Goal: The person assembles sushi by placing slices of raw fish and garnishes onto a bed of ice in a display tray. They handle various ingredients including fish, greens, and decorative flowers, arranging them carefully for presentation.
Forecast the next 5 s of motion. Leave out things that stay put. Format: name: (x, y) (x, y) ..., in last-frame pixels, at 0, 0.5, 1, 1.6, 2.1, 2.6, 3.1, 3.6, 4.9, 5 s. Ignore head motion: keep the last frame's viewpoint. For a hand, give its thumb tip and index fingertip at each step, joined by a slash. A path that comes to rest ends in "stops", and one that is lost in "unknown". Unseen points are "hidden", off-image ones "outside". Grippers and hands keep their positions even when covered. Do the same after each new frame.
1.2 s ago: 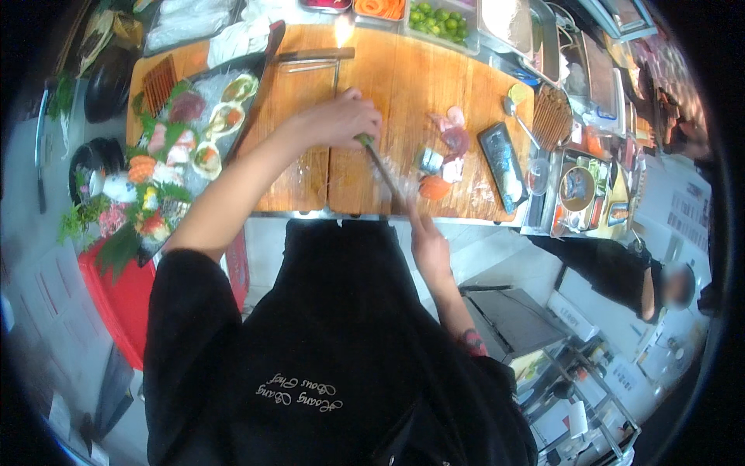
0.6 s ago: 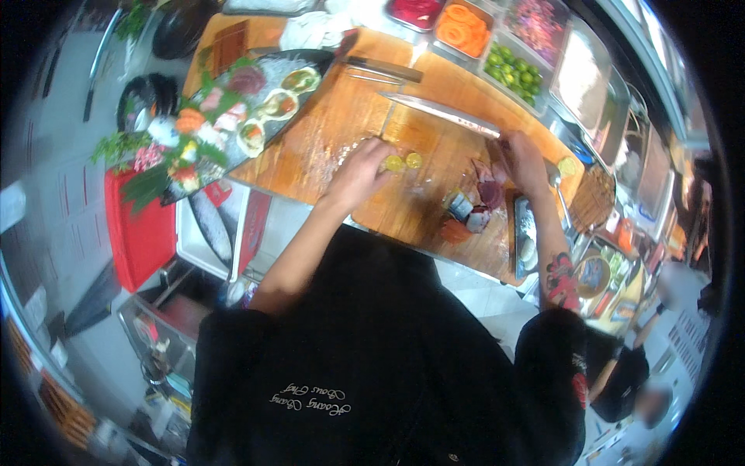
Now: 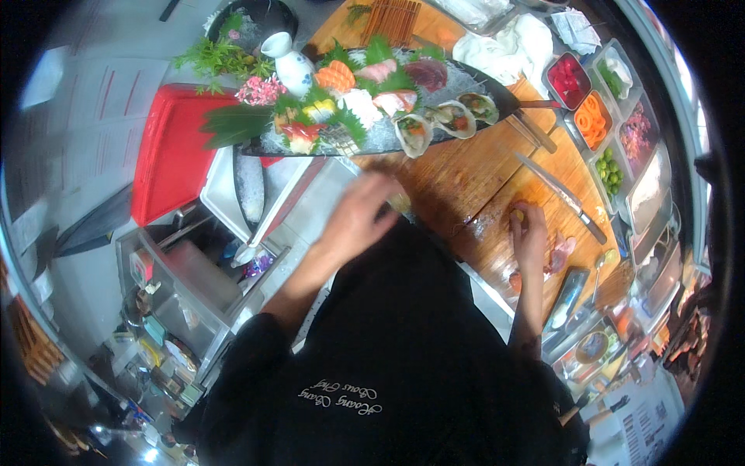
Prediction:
small lime half: (399, 202) (366, 138) (369, 138) (368, 132) (373, 124) (366, 136) stops
small lime half: (518, 217) (464, 174) (381, 124) (379, 127) (390, 120) (387, 127) stops
left hand: (393, 212)/(401, 189) (363, 148)/(367, 121) (360, 147)/(365, 121) (360, 139)/(365, 121) (370, 133)/(374, 114) (396, 177)/(401, 153) (367, 264)/(364, 247) (317, 99)/(317, 60) unknown
right hand: (514, 219)/(518, 206) (390, 135)/(386, 119) (384, 124)/(377, 107) (380, 129)/(378, 112) (427, 127)/(432, 116) (637, 129)/(639, 130) (650, 110)/(654, 105) (643, 70)/(637, 56) unknown

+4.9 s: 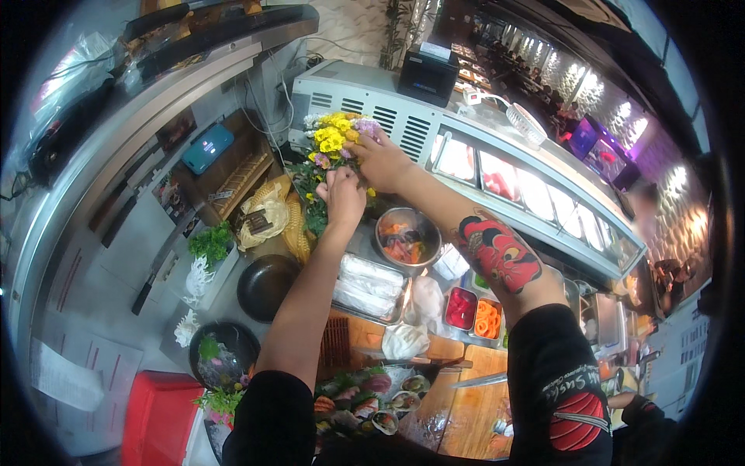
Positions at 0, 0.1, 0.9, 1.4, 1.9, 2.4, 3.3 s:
small bunch of yellow flowers: hidden hidden hidden (418, 341) outside (280, 460) (278, 451)
left hand: (359, 190)/(358, 180) (357, 191)/(356, 180) (359, 191)/(357, 192) (383, 359)/(383, 313) outside outside/(271, 459) (277, 461)/(270, 455)
right hand: (369, 179)/(367, 169) (366, 178)/(364, 168) (383, 127)/(386, 126) (413, 305)/(395, 296) outside (288, 465)/(287, 456) (291, 462)/(289, 458)

